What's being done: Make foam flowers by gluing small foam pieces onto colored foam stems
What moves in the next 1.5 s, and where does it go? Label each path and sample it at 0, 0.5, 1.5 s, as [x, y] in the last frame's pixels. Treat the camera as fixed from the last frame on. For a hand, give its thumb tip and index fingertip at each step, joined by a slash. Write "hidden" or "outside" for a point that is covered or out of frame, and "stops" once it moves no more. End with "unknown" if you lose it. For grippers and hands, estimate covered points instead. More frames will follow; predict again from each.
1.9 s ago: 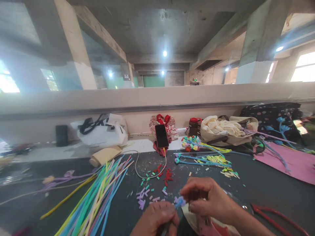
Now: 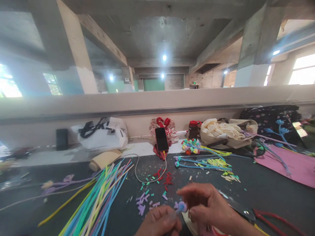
pink hot glue gun: [213, 231] [213, 231] outside
right hand: [188, 218]/[178, 197] [190, 217]/[176, 196] outside

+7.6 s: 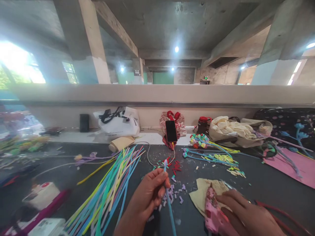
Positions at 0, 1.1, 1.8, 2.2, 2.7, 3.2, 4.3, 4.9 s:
blue foam stem with purple flower head: [168, 195] [159, 203] [162, 195] [160, 199] [164, 200] [161, 194] [164, 197] [160, 195]
pink hot glue gun: [216, 215] [201, 211] stops
small purple foam piece: hidden hidden hidden [171, 178] [169, 178] [163, 176] hidden [167, 173]
left hand: [167, 172]/[167, 185] [167, 179]/[165, 190] [166, 178]/[166, 191] [164, 176]/[164, 190] [166, 178]/[167, 187] [161, 173]/[163, 185] [164, 176]/[168, 190] [161, 174]/[163, 188]
right hand: [223, 209]/[211, 204] [181, 187]/[180, 192] [174, 186]/[174, 184] [171, 180]/[174, 185] [171, 178]/[172, 180] [164, 176]/[164, 173] [165, 181]/[169, 183] [168, 169]/[172, 176]

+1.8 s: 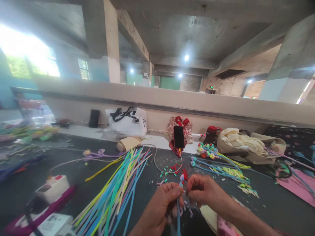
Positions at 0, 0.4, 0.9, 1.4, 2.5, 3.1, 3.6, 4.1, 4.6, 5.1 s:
blue foam stem with purple flower head: [178, 205] [176, 209] [180, 210] [178, 203] [181, 207] [176, 205] [177, 204] [179, 205] [180, 214] [181, 215]
small purple foam piece: hidden [185, 187] [184, 187] [179, 184] hidden [182, 181] [180, 187] [191, 181] [192, 193] [191, 195]
left hand: [182, 186]/[182, 201] [180, 184]/[180, 199] [181, 186]/[182, 197] [177, 181]/[178, 193] [181, 184]/[183, 200] [178, 181]/[179, 197] [180, 184]/[181, 201] [184, 192]/[185, 199] [185, 201]/[189, 210] [185, 203]/[189, 213]
right hand: [189, 197]/[188, 194] [186, 189]/[189, 195] [186, 187]/[187, 189] [180, 184]/[179, 181] [182, 189]/[185, 193] [184, 178]/[186, 185] [183, 188]/[181, 190] [196, 183]/[195, 186] [196, 192]/[196, 197] [196, 194]/[195, 201]

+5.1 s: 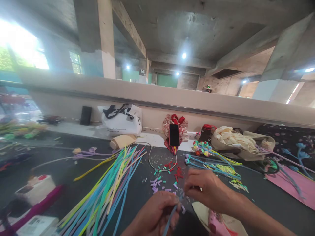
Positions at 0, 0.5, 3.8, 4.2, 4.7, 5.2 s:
blue foam stem with purple flower head: [172, 212] [172, 213] [173, 195] [169, 194] [174, 218] [158, 214]
small purple foam piece: [183, 193] hidden [176, 180] [172, 174] stops
left hand: [178, 200]/[181, 210] [178, 199]/[181, 209] [175, 188]/[175, 196] [172, 182]/[173, 190] [173, 187]/[170, 192] [171, 186]/[173, 192]
right hand: [189, 191]/[187, 198] [188, 190]/[187, 199] [189, 195]/[192, 202] [187, 194]/[183, 199] [202, 204]/[210, 208] [195, 197]/[202, 208]

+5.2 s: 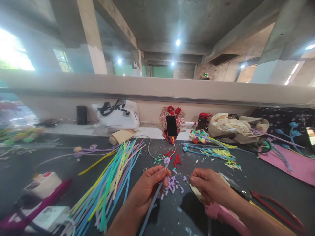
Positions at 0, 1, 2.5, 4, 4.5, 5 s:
blue foam stem with purple flower head: [156, 195] [152, 196] [139, 194] [157, 188] stops
small purple foam piece: [167, 161] [164, 159] [150, 151] [168, 161] stops
left hand: [167, 171]/[169, 176] [166, 168]/[167, 173] [151, 161]/[153, 162] [169, 170]/[165, 176] [168, 168]/[166, 178] [169, 170]/[167, 182]
right hand: [190, 178]/[197, 187] [187, 190]/[183, 190] [171, 172]/[165, 175] [172, 173]/[174, 175] [168, 171]/[171, 173] [169, 172]/[170, 175]

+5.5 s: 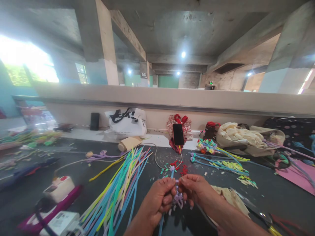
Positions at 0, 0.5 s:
small purple foam piece: [172, 168] [178, 172]

